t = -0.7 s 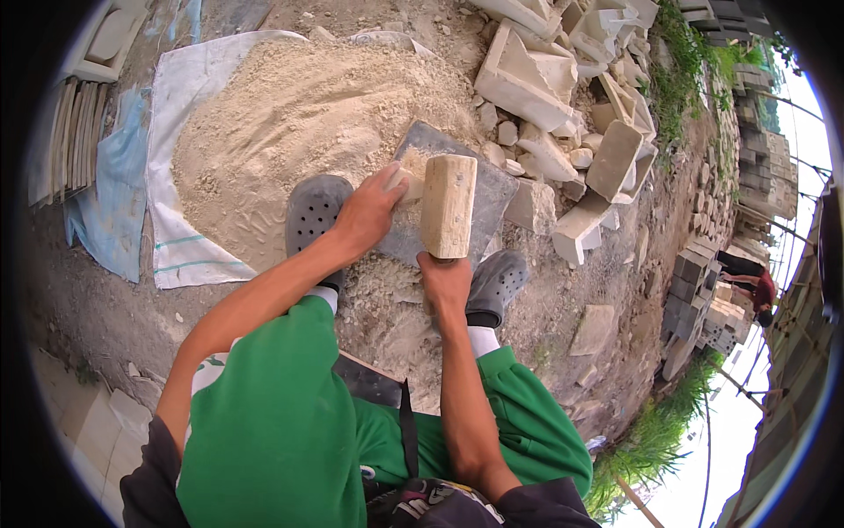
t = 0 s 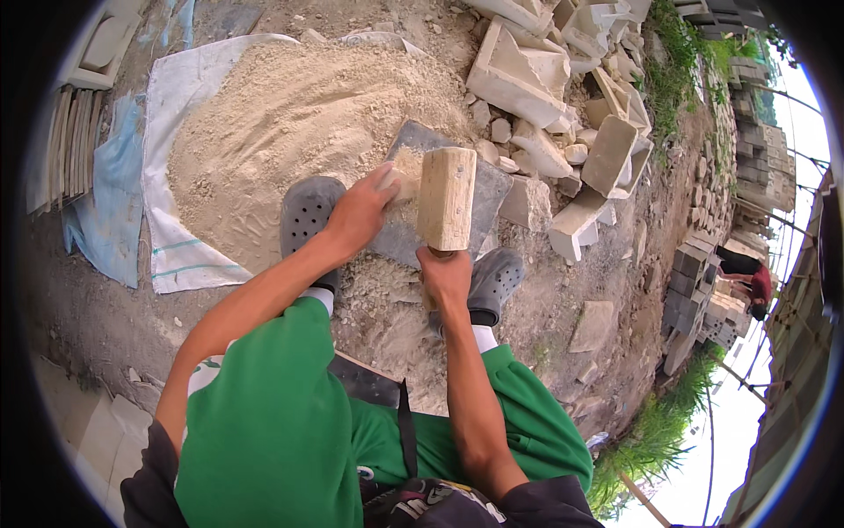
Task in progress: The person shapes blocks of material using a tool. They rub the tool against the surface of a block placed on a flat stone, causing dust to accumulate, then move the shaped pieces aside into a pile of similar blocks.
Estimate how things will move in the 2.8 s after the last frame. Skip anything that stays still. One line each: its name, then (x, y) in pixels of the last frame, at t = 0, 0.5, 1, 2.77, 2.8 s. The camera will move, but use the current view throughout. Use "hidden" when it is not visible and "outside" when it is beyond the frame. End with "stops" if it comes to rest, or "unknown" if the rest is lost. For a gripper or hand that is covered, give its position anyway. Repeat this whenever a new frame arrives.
wooden block mallet: (446, 198) (472, 201) (453, 193) (435, 194) (434, 189)

